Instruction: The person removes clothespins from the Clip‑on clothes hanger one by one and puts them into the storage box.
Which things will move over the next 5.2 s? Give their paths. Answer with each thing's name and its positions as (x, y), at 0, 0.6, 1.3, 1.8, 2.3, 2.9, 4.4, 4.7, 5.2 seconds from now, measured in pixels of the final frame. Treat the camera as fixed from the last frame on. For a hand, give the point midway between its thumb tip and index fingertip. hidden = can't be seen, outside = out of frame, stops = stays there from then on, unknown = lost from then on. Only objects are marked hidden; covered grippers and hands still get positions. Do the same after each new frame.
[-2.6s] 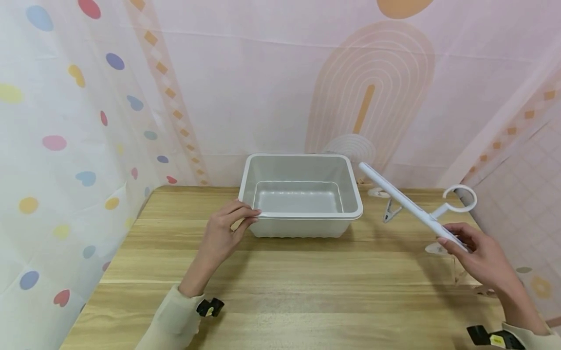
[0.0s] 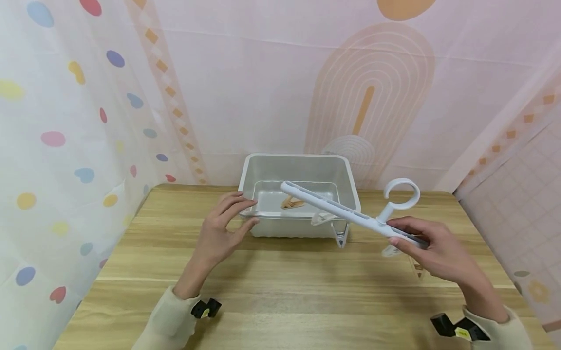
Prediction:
pale blue clip-on clothes hanger: (380, 227) (363, 236) (355, 244) (353, 248) (355, 248) (357, 249) stops
orange clothespin: (292, 203) (277, 220) (267, 235) (265, 247) (262, 249) (253, 248) (248, 235) (248, 224) (248, 205)
white clothespin: (322, 219) (306, 232) (298, 245) (298, 252) (301, 253) (303, 255) stops
gray clothespin: (341, 235) (326, 246) (319, 256) (319, 261) (321, 261) (322, 261) (326, 262) stops
left hand: (245, 212) (250, 223) (254, 237) (259, 244) (254, 251) (250, 251) (243, 240) (239, 229) (239, 209)
right hand: (374, 234) (358, 240) (351, 249) (350, 252) (352, 253) (353, 254) stops

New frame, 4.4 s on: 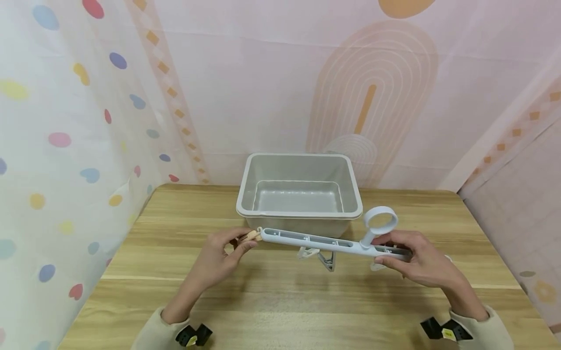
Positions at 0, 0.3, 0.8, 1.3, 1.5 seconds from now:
orange clothespin: (250, 235) (250, 224) (250, 205) (253, 188) (255, 185)
left hand: (245, 239) (241, 229) (241, 209) (244, 194) (245, 190)

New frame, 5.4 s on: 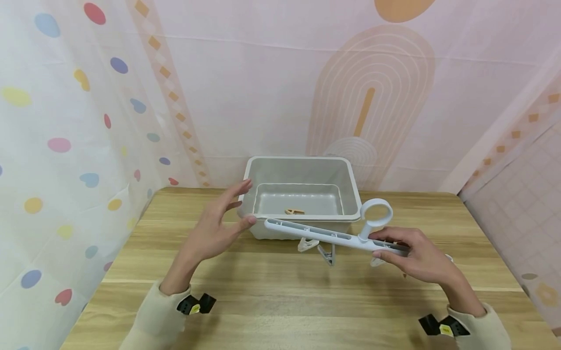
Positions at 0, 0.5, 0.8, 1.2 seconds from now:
left hand: (242, 200) (245, 215) (248, 222) (259, 229)

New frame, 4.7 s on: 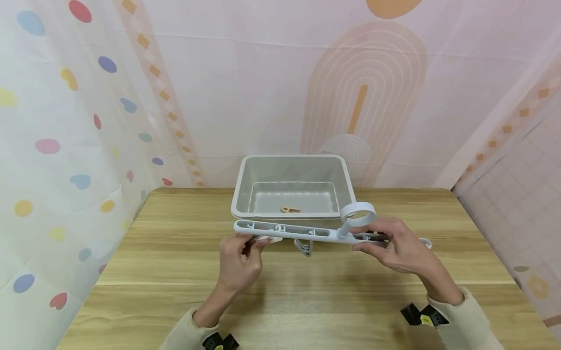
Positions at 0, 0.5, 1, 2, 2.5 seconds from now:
white clothespin: (268, 240) (271, 241) (258, 238) (248, 199) (255, 184)
gray clothespin: (304, 247) (308, 252) (312, 254) stops
left hand: (256, 236) (260, 242) (252, 240) (239, 200) (247, 187)

